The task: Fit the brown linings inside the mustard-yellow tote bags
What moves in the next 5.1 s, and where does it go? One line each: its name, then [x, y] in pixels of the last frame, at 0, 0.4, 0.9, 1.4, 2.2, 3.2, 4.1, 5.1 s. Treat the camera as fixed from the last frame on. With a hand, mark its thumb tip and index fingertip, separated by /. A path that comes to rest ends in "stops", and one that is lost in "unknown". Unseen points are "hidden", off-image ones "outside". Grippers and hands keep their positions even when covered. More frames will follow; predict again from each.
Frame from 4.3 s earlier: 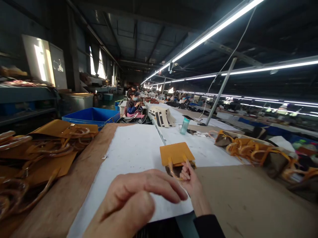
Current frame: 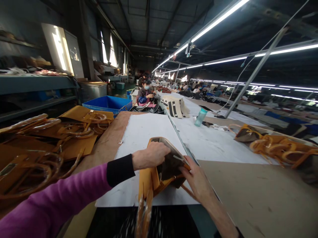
mustard-yellow tote bag with brown lining: [161, 169] [165, 167] [167, 168] [163, 168] [162, 166] [161, 166] [163, 166] [171, 172]
left hand: [165, 158]/[165, 158] [169, 160]/[174, 157] [170, 164]/[179, 163] [172, 157]/[172, 159] [172, 161]/[175, 166] [172, 151]/[170, 153] [172, 148]/[172, 152] [173, 149]/[170, 150]
right hand: [184, 167]/[180, 160] [183, 165]/[180, 159] [183, 167]/[181, 164] [180, 165]/[178, 160] [178, 163]/[175, 159] [182, 162]/[181, 159] [183, 155]/[181, 158] [191, 159]/[188, 163]

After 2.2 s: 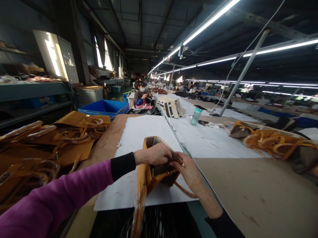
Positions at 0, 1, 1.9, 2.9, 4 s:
mustard-yellow tote bag with brown lining: [158, 165] [157, 166] [159, 165] [166, 170] [166, 170]
left hand: [167, 160]/[170, 164] [167, 150]/[165, 152] [167, 148]/[167, 151] [168, 149]/[165, 150] [168, 143]/[165, 147]
right hand: [173, 162]/[170, 157] [177, 160]/[176, 158] [177, 154]/[176, 157] [185, 157]/[183, 161] [180, 153]/[181, 158]

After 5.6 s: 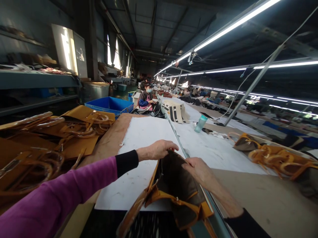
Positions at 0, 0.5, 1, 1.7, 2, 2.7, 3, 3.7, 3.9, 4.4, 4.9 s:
mustard-yellow tote bag with brown lining: [176, 186] [177, 189] [177, 188] [177, 188] [177, 187] [168, 178] [169, 182] [168, 183] stops
left hand: [165, 153]/[177, 154] [173, 154]/[172, 157] [172, 152]/[173, 155] [173, 151]/[175, 151] [171, 149]/[172, 153] [153, 163]/[157, 162] [153, 166]/[157, 163] [162, 160]/[170, 159] [173, 164]/[178, 166] [178, 162]/[180, 165] [178, 163]/[179, 162]
right hand: [185, 165]/[191, 172] [183, 162]/[186, 170] [184, 159]/[186, 167] [179, 155]/[180, 160] [174, 154]/[175, 154] [187, 162]/[190, 169] [188, 170]/[194, 177] [188, 170]/[192, 178] [188, 170]/[190, 177] [185, 169]/[188, 176] [186, 167]/[188, 175]

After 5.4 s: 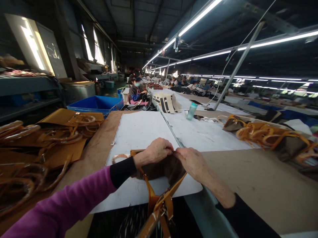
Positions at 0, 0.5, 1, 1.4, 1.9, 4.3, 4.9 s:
left hand: [170, 153]/[174, 154] [169, 151]/[174, 153] [155, 156]/[156, 154] [155, 151]/[155, 153] [139, 153]/[141, 157] [146, 148]/[151, 147] [150, 150]/[149, 153]
right hand: [176, 152]/[177, 159] [173, 152]/[175, 154] [169, 151]/[167, 153] [164, 150]/[165, 155] [158, 150]/[160, 156] [162, 199]/[159, 209] [173, 159]/[171, 159]

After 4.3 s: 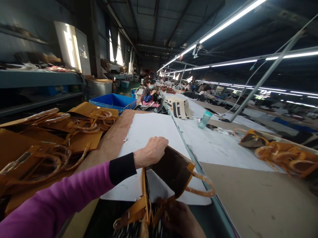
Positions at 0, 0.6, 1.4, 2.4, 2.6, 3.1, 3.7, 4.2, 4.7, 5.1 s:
mustard-yellow tote bag with brown lining: [164, 180] [165, 178] [163, 177] [160, 177] [160, 177] [166, 181] [175, 181] [175, 176] stops
left hand: [159, 149]/[164, 149] [162, 151]/[162, 154] [160, 149]/[162, 153] [160, 146]/[161, 150] [160, 147]/[161, 151] [157, 159]/[162, 143] [168, 149]/[175, 148] [170, 149]/[174, 147] [172, 145]/[173, 146] [170, 144]/[170, 147]
right hand: [169, 201]/[164, 211] [184, 164]/[182, 165] [180, 159]/[180, 161] [172, 151]/[172, 154] [169, 151]/[168, 152] [171, 148]/[171, 152] [184, 156]/[186, 159] [182, 149]/[181, 150] [180, 148]/[181, 151] [178, 146]/[176, 149]

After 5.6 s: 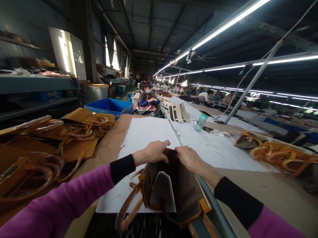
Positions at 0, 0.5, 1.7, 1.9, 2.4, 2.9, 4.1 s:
mustard-yellow tote bag with brown lining: [174, 185] [172, 192] [168, 188] stops
left hand: [167, 161]/[169, 148] [169, 155]/[173, 154] [173, 153]/[174, 156] [163, 160]/[166, 153] [164, 155]/[164, 155] [163, 155]/[165, 154] [166, 152]/[170, 145]
right hand: [177, 156]/[177, 157] [187, 166]/[188, 171] [178, 156]/[177, 155] [178, 155]/[174, 155] [177, 154]/[176, 158] [172, 153]/[172, 156] [170, 153]/[168, 156]

